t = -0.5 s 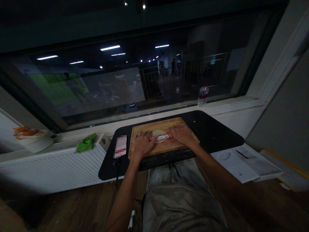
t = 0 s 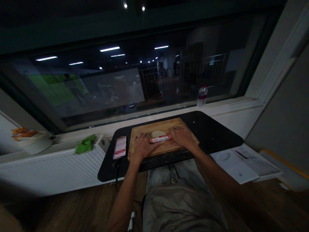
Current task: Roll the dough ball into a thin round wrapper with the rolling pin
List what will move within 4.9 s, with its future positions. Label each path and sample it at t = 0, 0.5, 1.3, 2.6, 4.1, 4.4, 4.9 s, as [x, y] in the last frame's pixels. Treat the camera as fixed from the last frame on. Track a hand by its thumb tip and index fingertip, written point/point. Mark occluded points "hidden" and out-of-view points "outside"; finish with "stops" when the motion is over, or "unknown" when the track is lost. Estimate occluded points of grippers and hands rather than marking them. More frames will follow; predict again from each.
left hand: [160, 142]/[151, 134] [164, 141]/[156, 133] [161, 141]/[157, 134] [161, 141]/[160, 131] stops
right hand: [172, 131]/[172, 131] [172, 131]/[171, 131] [164, 140]/[164, 131] [162, 139]/[160, 131] [163, 141]/[159, 132] stops

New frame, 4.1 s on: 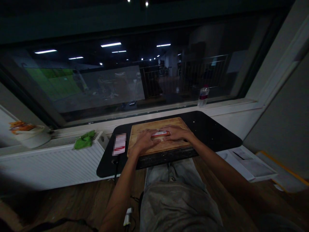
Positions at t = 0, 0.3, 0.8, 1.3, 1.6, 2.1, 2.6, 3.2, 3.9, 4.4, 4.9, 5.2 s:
left hand: [159, 140]/[159, 131] [160, 139]/[158, 131] [157, 138]/[159, 131] [155, 138]/[158, 131] [155, 141]/[158, 131] [155, 139]/[158, 132] [152, 131]/[153, 131] [148, 138]/[147, 137] [148, 138]/[148, 138] [148, 138]/[149, 138] [148, 135]/[149, 131] [147, 135]/[149, 133]
right hand: [163, 140]/[159, 131] [162, 141]/[158, 132] [161, 140]/[158, 132] [162, 140]/[157, 132] [160, 140]/[157, 132] [160, 139]/[157, 131] [168, 129]/[165, 128] [170, 131]/[170, 131] [172, 133]/[172, 132] [172, 134]/[171, 133] [170, 128]/[170, 130] [169, 127]/[169, 128]

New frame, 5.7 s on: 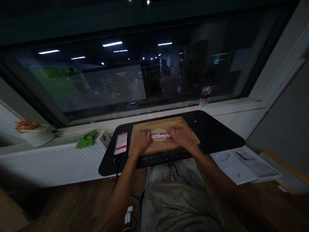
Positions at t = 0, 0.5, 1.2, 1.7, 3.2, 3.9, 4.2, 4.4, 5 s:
wooden rolling pin with red and white label: [160, 136] [161, 138] [161, 137] [160, 134] [158, 132] [157, 126] stops
left hand: [149, 134]/[149, 135] [149, 134]/[149, 135] [149, 134]/[149, 135] [149, 135]/[149, 134] [148, 131]/[148, 133] [144, 127]/[140, 124] [155, 135]/[154, 132] [155, 136]/[155, 130] [150, 130]/[149, 128]
right hand: [172, 130]/[172, 130] [174, 135]/[173, 133] [171, 129]/[171, 129] [168, 124]/[168, 124] [165, 121]/[165, 123] [171, 118]/[172, 120] stops

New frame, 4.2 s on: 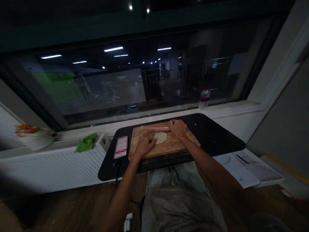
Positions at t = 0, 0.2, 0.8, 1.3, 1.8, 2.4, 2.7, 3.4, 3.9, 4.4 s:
left hand: [155, 139]/[154, 135] [155, 139]/[155, 133] [150, 134]/[149, 131] [151, 136]/[148, 137] [160, 145]/[160, 136] [159, 141]/[156, 135] [159, 141]/[154, 132] [143, 132]/[143, 132] [149, 133]/[149, 130] [150, 134]/[151, 131]
right hand: [172, 121]/[173, 123] [171, 121]/[173, 123] [171, 120]/[171, 123] [170, 120]/[171, 123] [171, 120]/[171, 123] [171, 120]/[172, 123] [171, 120]/[172, 123] [171, 121]/[172, 124] [169, 125]/[171, 126] [168, 127]/[169, 123]

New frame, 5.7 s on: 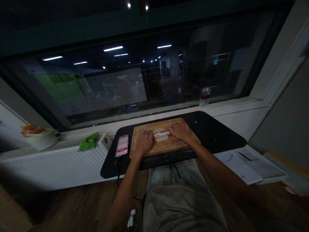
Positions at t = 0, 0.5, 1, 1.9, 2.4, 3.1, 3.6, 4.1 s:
right hand: [170, 128]/[172, 129] [170, 128]/[173, 129] [171, 128]/[174, 131] [174, 132]/[177, 134] [174, 135]/[176, 135] [174, 128]/[177, 131] [175, 131]/[177, 134] [176, 140]/[175, 135]

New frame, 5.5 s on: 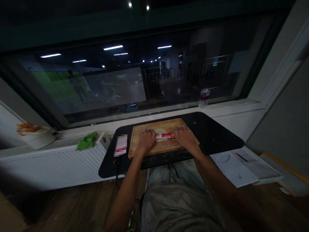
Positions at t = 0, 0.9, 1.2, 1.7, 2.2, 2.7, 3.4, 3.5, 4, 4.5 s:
wooden rolling pin with red and white label: [163, 136] [164, 143] [163, 141] [163, 140] [162, 135] [160, 132] [161, 132] [161, 132] [162, 134] [162, 135]
left hand: [154, 134]/[153, 135] [153, 141]/[153, 136] [153, 139]/[152, 135] [152, 137]/[153, 134] unknown
right hand: [176, 130]/[177, 132] [178, 137]/[176, 134] [176, 135]/[176, 135] [174, 132]/[176, 134] [171, 125]/[172, 127] [171, 122]/[172, 124] [172, 125]/[174, 128] [172, 125]/[174, 129] [174, 128]/[175, 131] [175, 130]/[173, 129]

